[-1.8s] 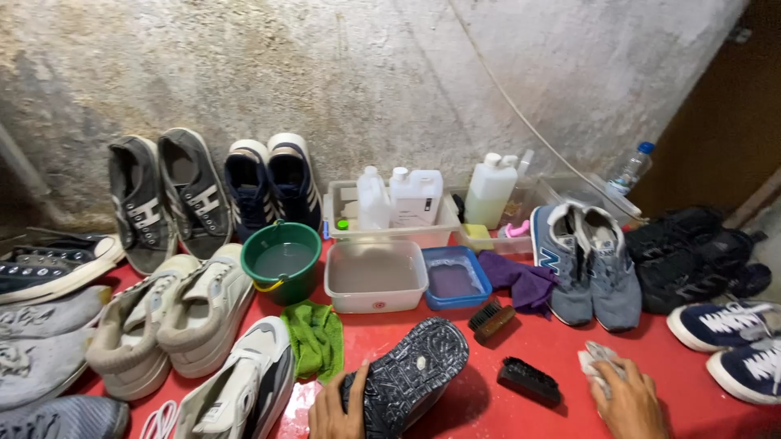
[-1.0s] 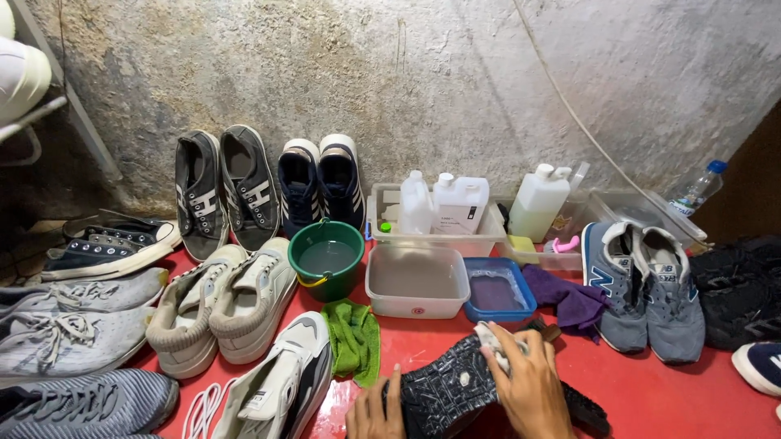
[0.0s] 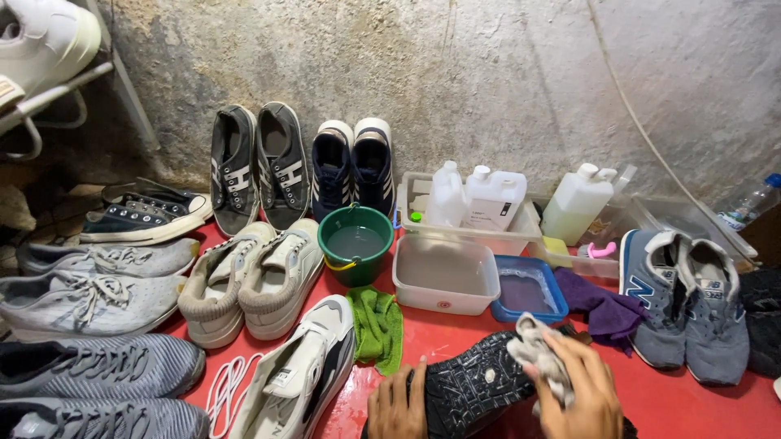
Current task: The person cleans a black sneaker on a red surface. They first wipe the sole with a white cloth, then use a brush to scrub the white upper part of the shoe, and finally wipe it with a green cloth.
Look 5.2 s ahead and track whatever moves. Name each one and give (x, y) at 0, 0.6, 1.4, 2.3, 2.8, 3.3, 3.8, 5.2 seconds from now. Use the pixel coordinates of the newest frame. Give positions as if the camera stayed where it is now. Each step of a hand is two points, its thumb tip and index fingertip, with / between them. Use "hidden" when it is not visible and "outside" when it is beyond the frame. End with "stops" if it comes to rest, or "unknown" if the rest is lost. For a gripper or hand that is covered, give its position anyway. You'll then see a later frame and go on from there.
white cloth: (541, 354) (516, 370) (474, 392) (456, 364) (449, 413) (497, 371) (489, 393) (503, 399)
left hand: (414, 379)/(422, 358) (421, 382)/(428, 359) (416, 384)/(416, 351) (417, 386)/(415, 352) (411, 385)/(415, 352) (417, 400)/(417, 350) (421, 406)/(418, 353) (414, 385)/(424, 360)
right hand: (526, 365)/(544, 330) (510, 401)/(511, 373) (459, 397)/(478, 390) (496, 399)/(458, 354) (461, 436)/(453, 411) (522, 417)/(495, 368) (484, 396)/(485, 399) (463, 424)/(490, 385)

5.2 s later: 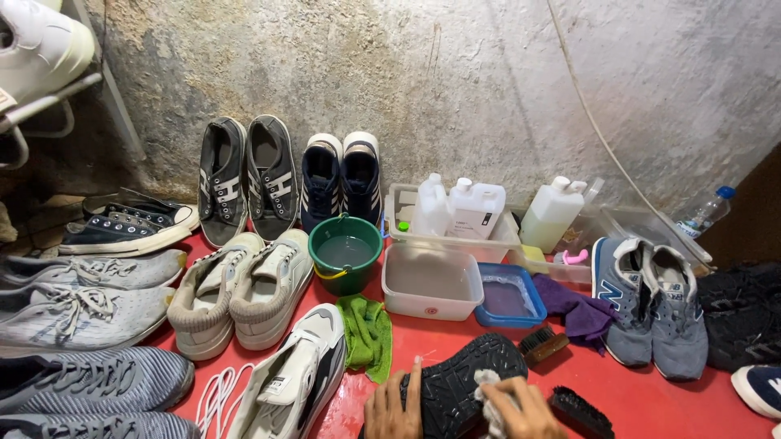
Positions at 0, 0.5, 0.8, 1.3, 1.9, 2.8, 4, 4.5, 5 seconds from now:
sneaker with black sole: (454, 390) (456, 393) (460, 397) (446, 400) (458, 396) (451, 398) (453, 398) (460, 392) (470, 402)
white cloth: (491, 396) (500, 407) (516, 359) (467, 367) (497, 341) (448, 374) (599, 396) (660, 424) (660, 424)
left hand: (407, 386)/(416, 362) (410, 387)/(419, 358) (434, 419)/(424, 368) outside/(417, 361) outside/(423, 364) outside/(415, 365) outside/(419, 360) outside/(419, 361) (421, 401)/(430, 367)
right hand: (454, 423)/(478, 384) (469, 416)/(487, 397) (516, 376)/(509, 343) (497, 391)/(466, 372) (518, 359)/(493, 330) (463, 386)/(445, 366) (599, 392)/(592, 365) (602, 379)/(615, 362) (524, 365)/(517, 362)

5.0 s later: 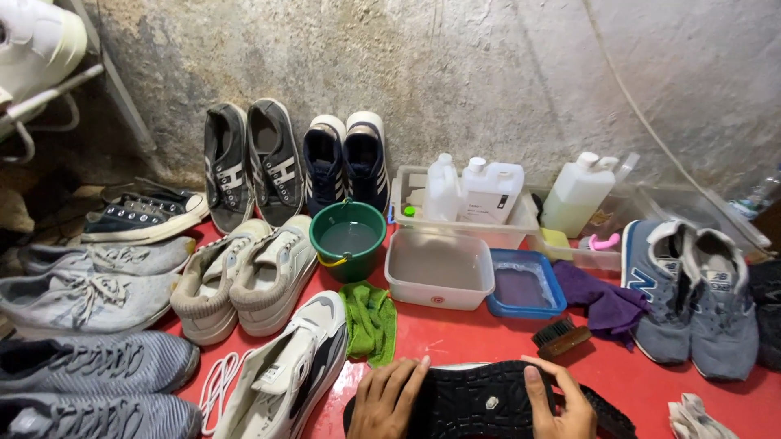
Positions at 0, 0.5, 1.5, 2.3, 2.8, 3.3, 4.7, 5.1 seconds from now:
sneaker with black sole: (466, 400) (464, 393) (466, 395) (464, 394) (466, 399) (461, 398) (457, 391) (458, 380)
left hand: (412, 397)/(424, 361) (441, 406)/(411, 354) (425, 395)/(407, 356) (416, 387)/(404, 355) (391, 378)/(393, 366) (361, 368)/(387, 359) (382, 372)/(391, 353) (427, 422)/(393, 348)
right hand: (529, 363)/(522, 358) (485, 389)/(519, 353) (522, 366)/(511, 353) (528, 366)/(514, 356) (551, 375)/(520, 360) (556, 380)/(524, 359) (556, 370)/(516, 340) (575, 372)/(527, 345)

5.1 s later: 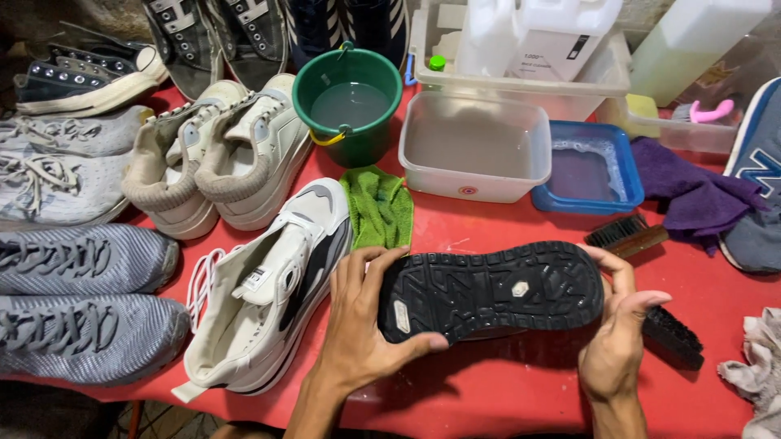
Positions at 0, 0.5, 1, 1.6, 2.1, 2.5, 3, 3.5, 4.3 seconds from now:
white cloth: (757, 372) (757, 372) (757, 372) (757, 372) outside (597, 269) (459, 318) (521, 290) (536, 286)
left hand: (447, 342)/(407, 251) (426, 348)/(407, 248) (444, 337)/(421, 269) (439, 346)/(422, 262) (436, 345)/(424, 261) (444, 352)/(423, 260) (450, 341)/(404, 244) (444, 342)/(411, 245) (445, 336)/(402, 240)
right hand: (667, 295)/(586, 249) (668, 295)/(583, 236) (603, 279)/(597, 256) (763, 290)/(779, 278) outside (593, 301)/(608, 275) (453, 358)/(436, 331) (528, 349)/(504, 297) (537, 342)/(517, 294)

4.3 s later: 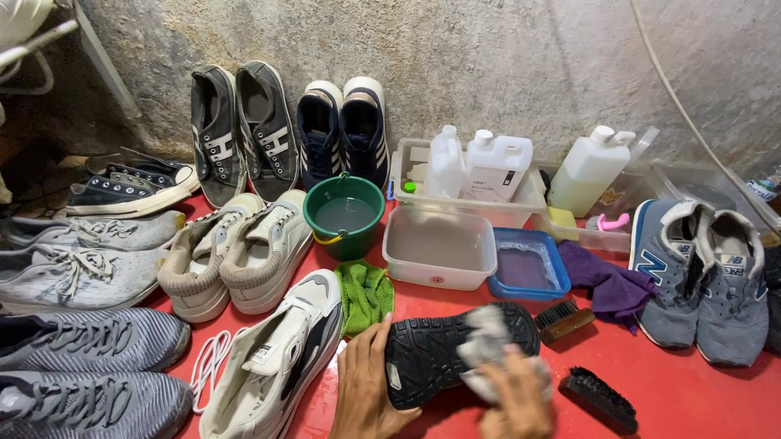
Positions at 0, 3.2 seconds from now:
white cloth: (492, 354) (663, 387)
left hand: (423, 405)/(386, 318) (395, 374)/(358, 337)

